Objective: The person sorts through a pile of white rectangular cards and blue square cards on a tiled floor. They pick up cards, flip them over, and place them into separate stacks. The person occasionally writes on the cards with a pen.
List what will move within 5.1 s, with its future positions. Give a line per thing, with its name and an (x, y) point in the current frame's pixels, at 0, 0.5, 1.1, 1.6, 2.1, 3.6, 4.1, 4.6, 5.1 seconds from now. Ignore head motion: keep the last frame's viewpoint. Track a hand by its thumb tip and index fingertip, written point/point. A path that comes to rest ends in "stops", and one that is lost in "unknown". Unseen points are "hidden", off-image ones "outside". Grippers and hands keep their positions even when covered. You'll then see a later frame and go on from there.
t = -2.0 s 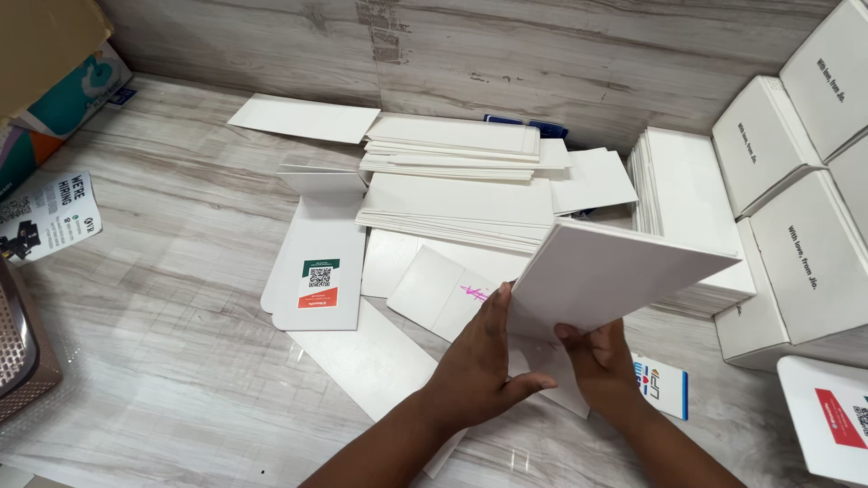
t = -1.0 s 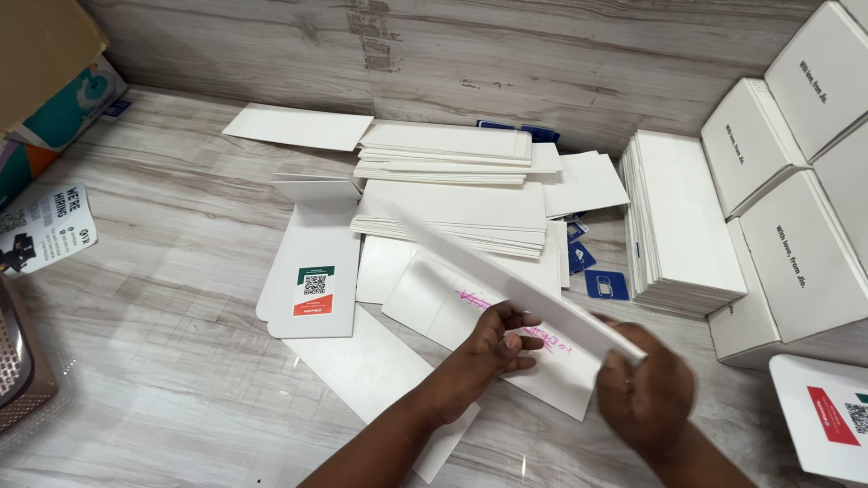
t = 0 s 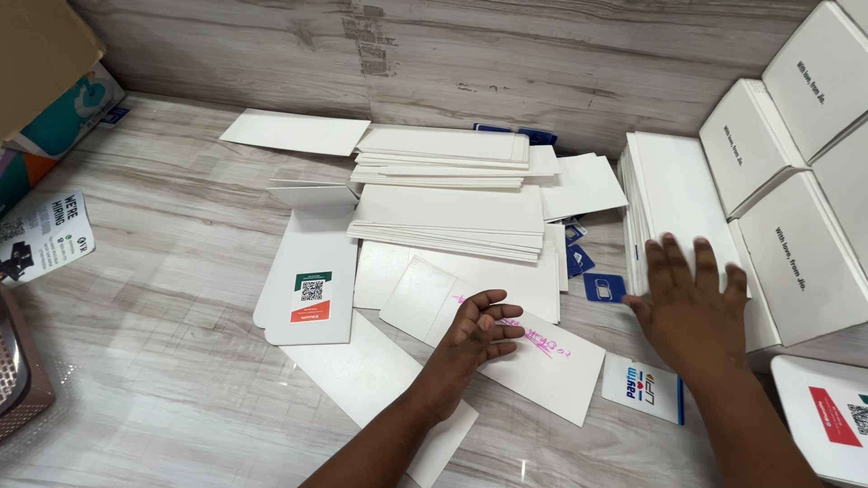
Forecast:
white QR code stand: (311, 271) (311, 271) (311, 271) (311, 271) (313, 266) (479, 377) (791, 480) outside (849, 422)
white card with pink writing: (494, 339) (494, 339) (494, 339) (489, 341) (505, 338) (557, 374) (557, 374) (555, 353) (558, 358)
left hand: (492, 309)/(505, 294) (489, 312)/(502, 293) (506, 326)/(507, 300) (505, 329)/(499, 303) (390, 284)/(334, 252) (478, 286)/(470, 286) (702, 391)/(689, 304) (683, 468)/(692, 373) (685, 476)/(698, 377)
right hand: (631, 297)/(656, 243) (624, 270)/(654, 239) (609, 225)/(643, 174) (496, 375)/(517, 297) (503, 370)/(541, 302) (584, 382)/(667, 291) outside outside outside

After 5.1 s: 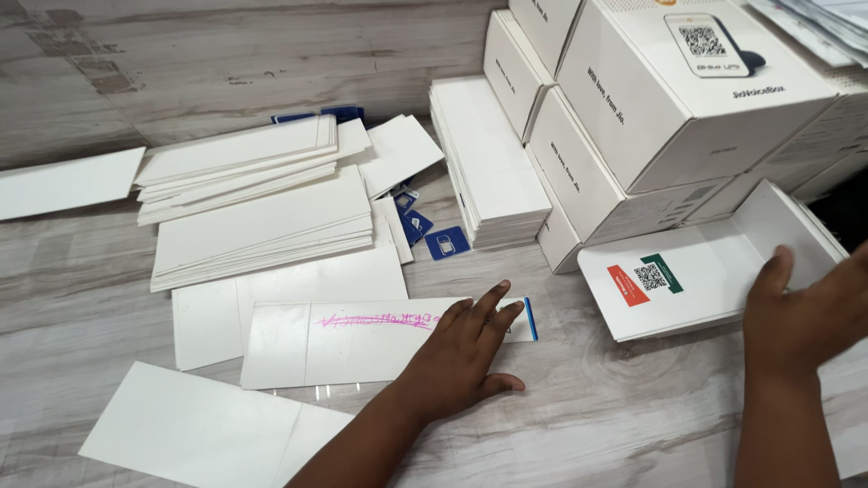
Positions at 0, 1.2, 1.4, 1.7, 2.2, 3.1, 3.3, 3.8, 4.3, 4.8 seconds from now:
white card with pink writing: (373, 343) (354, 350) (351, 349) (379, 319) (390, 367) (361, 262) (309, 274) (295, 282) (471, 158) (476, 156)
plain white card: (224, 434) (224, 434) (225, 454) (308, 417) (363, 385) hidden hidden hidden hidden hidden
left hand: (526, 393)/(516, 304) (411, 392)/(377, 290) (305, 455)/(248, 355) (390, 397)/(319, 331) (418, 397)/(370, 311) (356, 345)/(334, 302) (318, 325)/(327, 304) (297, 319)/(326, 285) (310, 343)/(299, 282) (343, 342)/(332, 287)
right hand: (790, 261)/outside (417, 374)/(408, 293) (403, 400)/(390, 297) (414, 345)/(424, 273) (431, 380)/(425, 316) (396, 328)/(389, 282) (377, 343)/(380, 284) (389, 362)/(377, 313) (496, 221)/(472, 182) (495, 235)/(488, 198)

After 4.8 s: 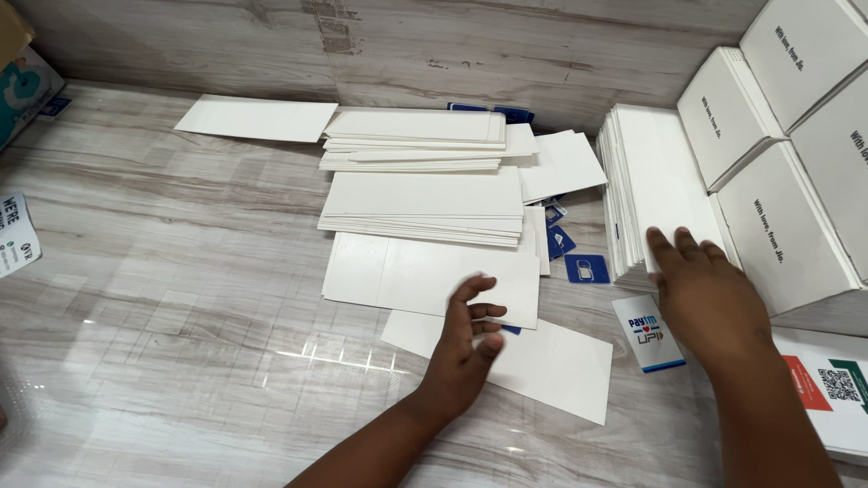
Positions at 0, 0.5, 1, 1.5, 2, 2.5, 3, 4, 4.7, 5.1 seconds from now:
second bunch of white cards: (502, 359) (498, 361) (500, 373) (512, 384) (495, 391) (480, 407) (478, 421) outside (604, 219) (543, 257)
left hand: (500, 334)/(485, 275) (515, 358)/(490, 296) (555, 438)/(558, 406) (547, 448)/(533, 352) (530, 474)/(527, 348) (471, 480)/(489, 343) (472, 480)/(471, 376) outside/(402, 468) (475, 398)/(331, 297) (542, 349)/(456, 255)
right hand: (655, 275)/(657, 234) (528, 350)/(535, 289) (559, 425)/(560, 325) (557, 431)/(562, 345) (528, 443)/(527, 338) (530, 459)/(500, 340) (532, 486)/(506, 365) outside/(422, 434) (544, 342)/(555, 316) (510, 359)/(499, 336)

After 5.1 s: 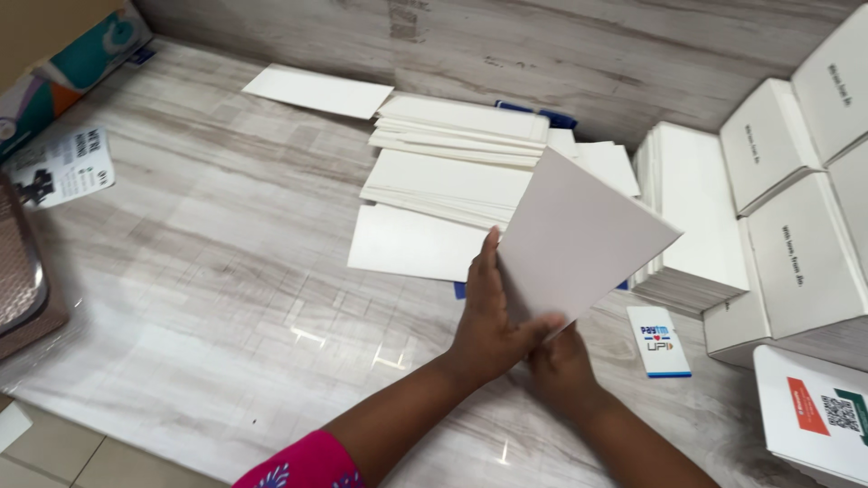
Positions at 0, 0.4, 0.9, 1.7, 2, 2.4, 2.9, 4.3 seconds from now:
second bunch of white cards: (576, 244) (479, 246) (558, 209) (701, 201) stops
plain white card: (317, 92) (317, 92) (317, 92) (317, 92) (317, 92) (308, 92) (468, 227) (475, 266)
left hand: (563, 327)/(494, 232) (495, 280)/(495, 235) (494, 281)/(551, 257) (547, 309)/(559, 284) (403, 151)/(401, 132) (338, 146)/(337, 112) (478, 314)/(477, 279) (331, 221)/(405, 186)
right hand: (527, 343)/(520, 321) (487, 382)/(514, 314) (574, 311)/(572, 291) (639, 256)/(669, 231) (560, 302)/(572, 265) (549, 296)/(564, 259) (545, 294)/(569, 249) (547, 288)/(553, 270)

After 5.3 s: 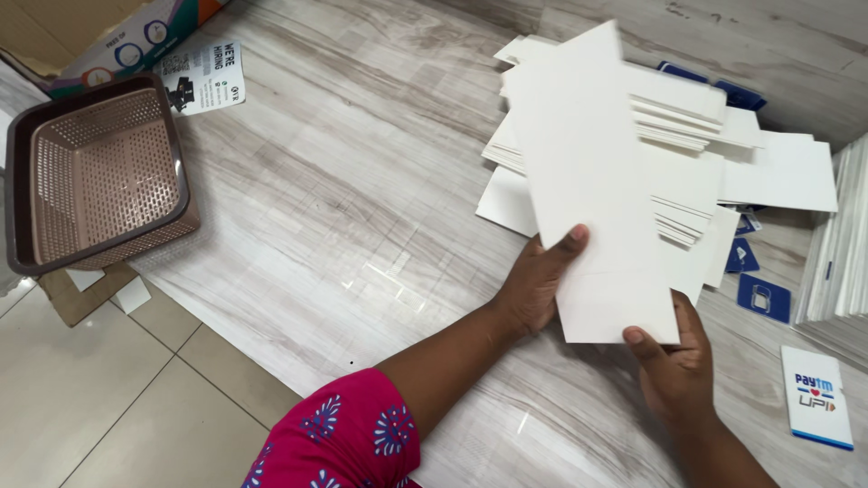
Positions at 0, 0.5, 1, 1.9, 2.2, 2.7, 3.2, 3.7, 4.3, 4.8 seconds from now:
plain white card: (594, 190) (606, 202) (797, 185) outside outside stops
third bunch of white cards: (576, 237) (576, 237) (576, 237) (576, 237) (576, 237) (590, 239) (592, 258) (616, 273) (682, 252) (800, 306)
left hand: (581, 226)/(597, 219) (592, 237)/(615, 232) (607, 250)/(628, 220) (610, 268)/(634, 243) (631, 305)/(633, 260) (611, 300)/(598, 233) (613, 303)/(593, 267) (628, 297)/(629, 265) (641, 336)/(610, 269) (623, 319)/(646, 274)
right hand: (632, 329)/(643, 287) (627, 347)/(650, 293) (794, 327)/(836, 301) (853, 307)/outside (806, 287)/(848, 256) (634, 293)/(727, 239) (620, 340)/(690, 265) (646, 354)/(703, 281) (740, 360)/(861, 300) (671, 339)/(711, 318)

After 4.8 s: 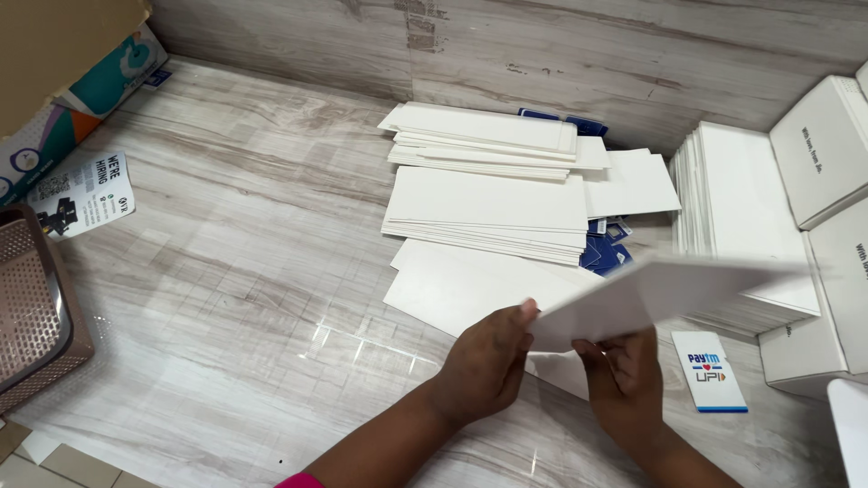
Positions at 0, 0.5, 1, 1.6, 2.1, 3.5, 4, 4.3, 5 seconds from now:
third bunch of white cards: (651, 298) (566, 246) (586, 168) (772, 214) (764, 214) stops
fourth bunch of white cards: (481, 305) (481, 305) (481, 305) (481, 305) (481, 305) (586, 339) (574, 396) (582, 397) (606, 259)
left hand: (528, 341)/(527, 300) (553, 339)/(499, 251) (558, 406)/(554, 295) (567, 408)/(560, 311) (575, 404)/(573, 316) (510, 299)/(423, 254) (532, 335)/(499, 272) (551, 350)/(517, 281) (559, 370)/(505, 276)
right hand: (580, 346)/(605, 318) (552, 366)/(590, 323) (659, 305)/(663, 274) (684, 277)/(726, 241) (715, 258)/(739, 227) (616, 337)/(616, 330) (584, 381)/(586, 379) (553, 364)/(547, 374) (597, 326)/(599, 309)

